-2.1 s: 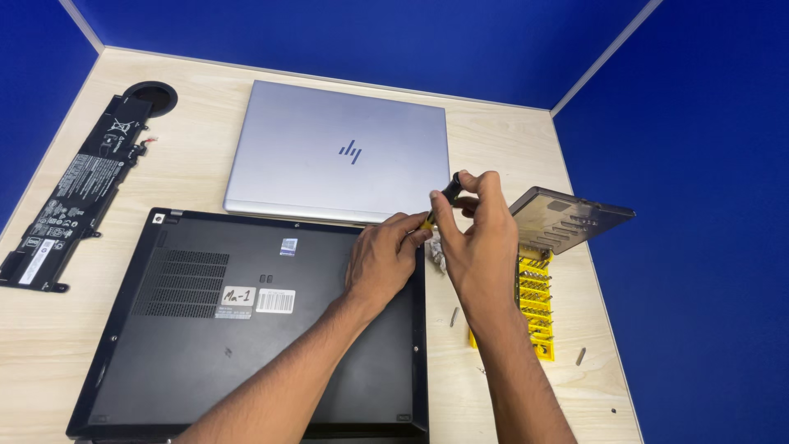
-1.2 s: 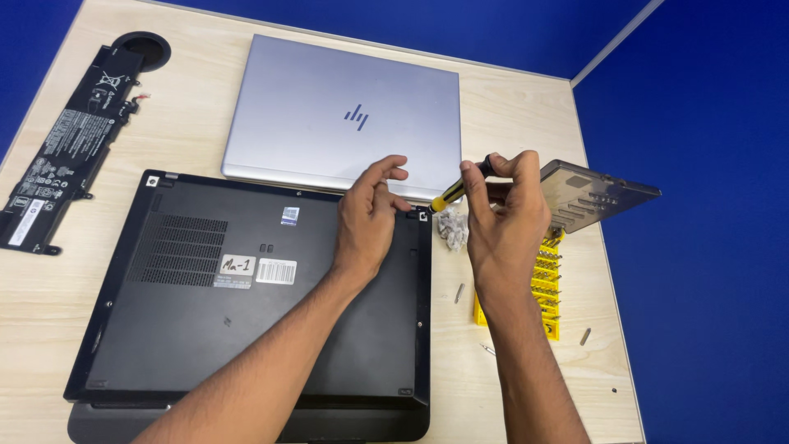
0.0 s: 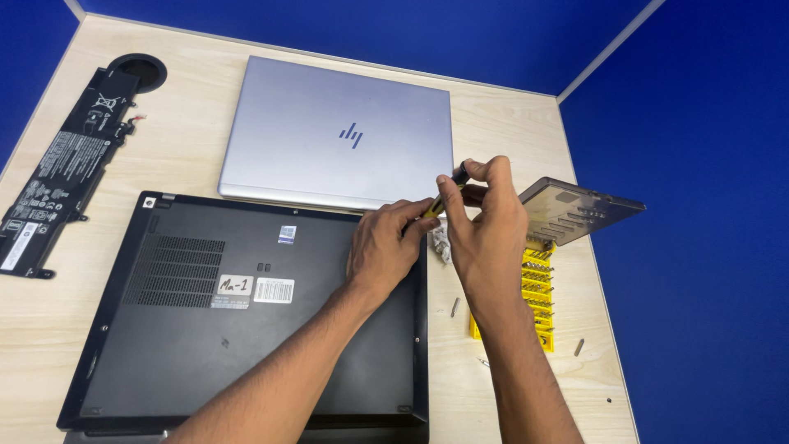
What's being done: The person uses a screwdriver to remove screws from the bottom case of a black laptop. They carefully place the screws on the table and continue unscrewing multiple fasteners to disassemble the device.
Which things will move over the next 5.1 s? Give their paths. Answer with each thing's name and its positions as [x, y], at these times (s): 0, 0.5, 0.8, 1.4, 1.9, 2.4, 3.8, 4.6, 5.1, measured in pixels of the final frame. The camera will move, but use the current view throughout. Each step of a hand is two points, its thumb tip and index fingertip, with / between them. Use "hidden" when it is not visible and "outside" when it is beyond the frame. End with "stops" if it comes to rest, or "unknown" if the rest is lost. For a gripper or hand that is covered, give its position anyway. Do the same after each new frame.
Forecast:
black and yellow screwdriver: [446, 192] [447, 193] [442, 196] [442, 197] [446, 199] [447, 194] [429, 199] [437, 204] [435, 204]
left hand: [434, 218]/[431, 201] [431, 218]/[432, 202] [433, 230]/[429, 198] [428, 226]/[424, 207] [427, 212]/[430, 195] [430, 212]/[438, 197] [416, 222]/[420, 204] [422, 232]/[423, 212] [423, 237]/[422, 206]
right hand: [443, 180]/[472, 184] [437, 184]/[472, 186] [438, 190]/[462, 182] [432, 181]/[465, 185] [447, 182]/[467, 192] [448, 178]/[469, 185] [430, 189]/[448, 184] [425, 196]/[456, 197] [425, 193]/[450, 193]

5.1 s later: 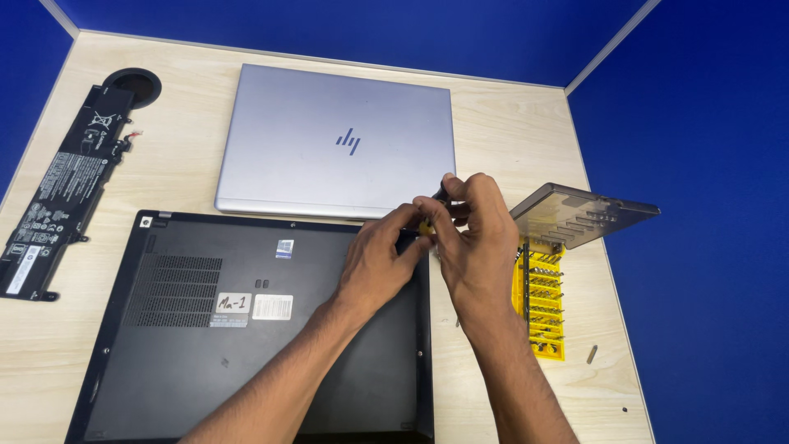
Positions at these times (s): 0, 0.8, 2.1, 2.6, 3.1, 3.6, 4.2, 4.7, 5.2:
left hand: [425, 243]/[424, 211] [417, 232]/[424, 209] [415, 227]/[420, 208] [417, 232]/[423, 212] [419, 230]/[426, 213] [420, 227]/[429, 206] [425, 229]/[428, 211] stops
right hand: [424, 200]/[449, 199] [433, 197]/[453, 190] [424, 195]/[445, 182] [430, 194]/[459, 182] [423, 196]/[453, 187] [429, 200]/[461, 183] [445, 191]/[464, 190] [441, 185]/[458, 189] [446, 189]/[466, 193]

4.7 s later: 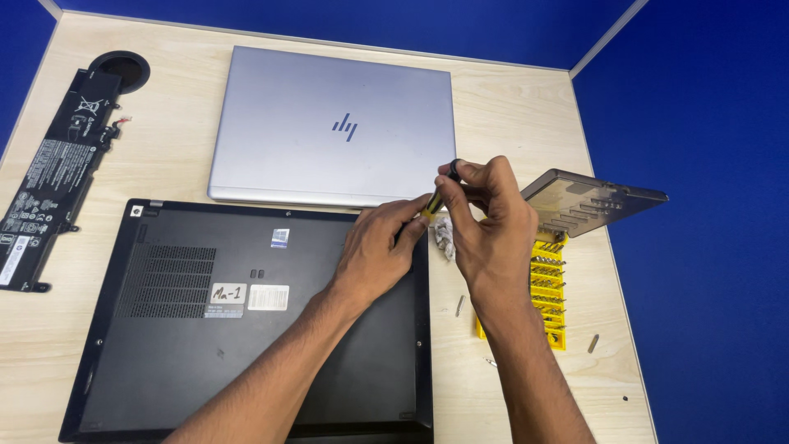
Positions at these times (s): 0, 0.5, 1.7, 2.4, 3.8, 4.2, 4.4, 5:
left hand: [425, 217]/[431, 194] [427, 220]/[430, 194] [384, 217]/[409, 190] [414, 219]/[423, 203] [418, 216]/[423, 203] [415, 216]/[420, 202] [418, 212]/[425, 194] [420, 236]/[414, 209]
right hand: [440, 179]/[457, 183] [444, 182]/[465, 187] [439, 182]/[461, 181] [438, 184]/[459, 185] [438, 179]/[459, 168] [426, 187]/[451, 156] [432, 184]/[449, 173] [432, 180]/[456, 187]

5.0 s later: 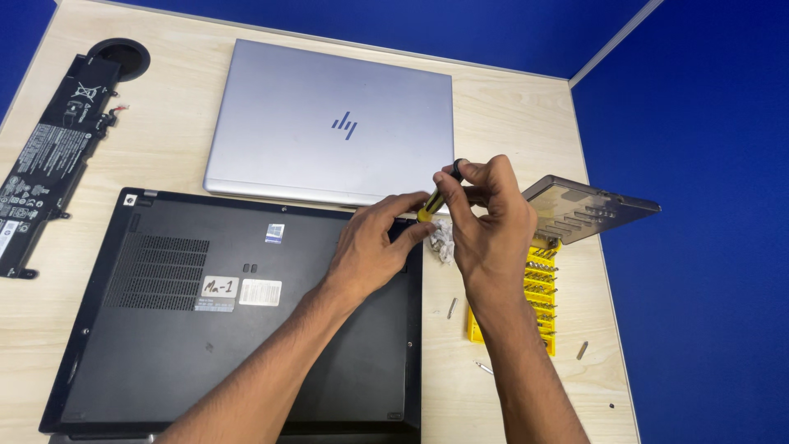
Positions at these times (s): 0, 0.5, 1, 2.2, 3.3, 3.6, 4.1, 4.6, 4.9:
left hand: [426, 233]/[420, 206] [424, 231]/[423, 200] [428, 233]/[425, 201] [421, 215]/[428, 198] [422, 209]/[431, 190] [419, 213]/[424, 196] [412, 215]/[423, 197] [405, 210]/[424, 198] [398, 203]/[416, 183]

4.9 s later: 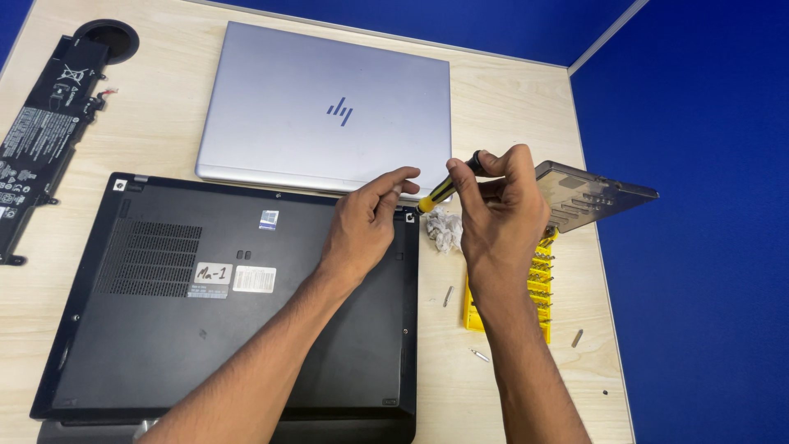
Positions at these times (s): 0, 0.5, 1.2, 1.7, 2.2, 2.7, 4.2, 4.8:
black and yellow screwdriver: [446, 186] [448, 186] [444, 191] [440, 185] [445, 183] [439, 169] stops
left hand: [398, 191]/[417, 171] [394, 189]/[412, 171] [395, 195]/[413, 179] [427, 216]/[428, 190] [409, 187]/[424, 171] [424, 200]/[424, 183] [425, 193]/[426, 168] [425, 196]/[430, 184]
right hand: [453, 162]/[480, 179] [452, 160]/[482, 176] [447, 169]/[476, 183] [440, 168]/[463, 178] [446, 164]/[476, 176] [444, 160]/[467, 154] [447, 159]/[456, 147] [445, 155]/[462, 146]

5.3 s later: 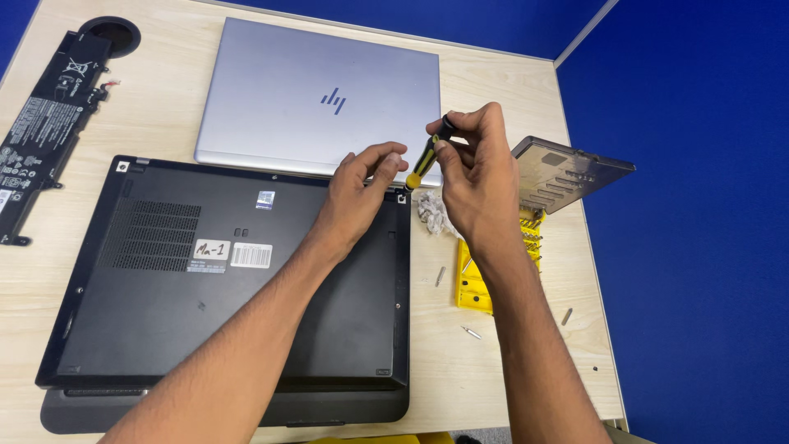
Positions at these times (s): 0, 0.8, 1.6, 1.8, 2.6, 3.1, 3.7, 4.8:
left hand: [395, 160]/[405, 153] [386, 171]/[410, 159] [419, 198]/[420, 178] [414, 187]/[413, 172] [423, 186]/[422, 161] [415, 179]/[422, 161] [416, 185]/[417, 163] [421, 185]/[418, 155]
right hand: [440, 144]/[452, 126] [435, 149]/[448, 128] [431, 145]/[462, 156] [422, 143]/[445, 141] [433, 141]/[455, 147] [436, 135]/[455, 140] [433, 135]/[458, 146] [419, 147]/[438, 129]

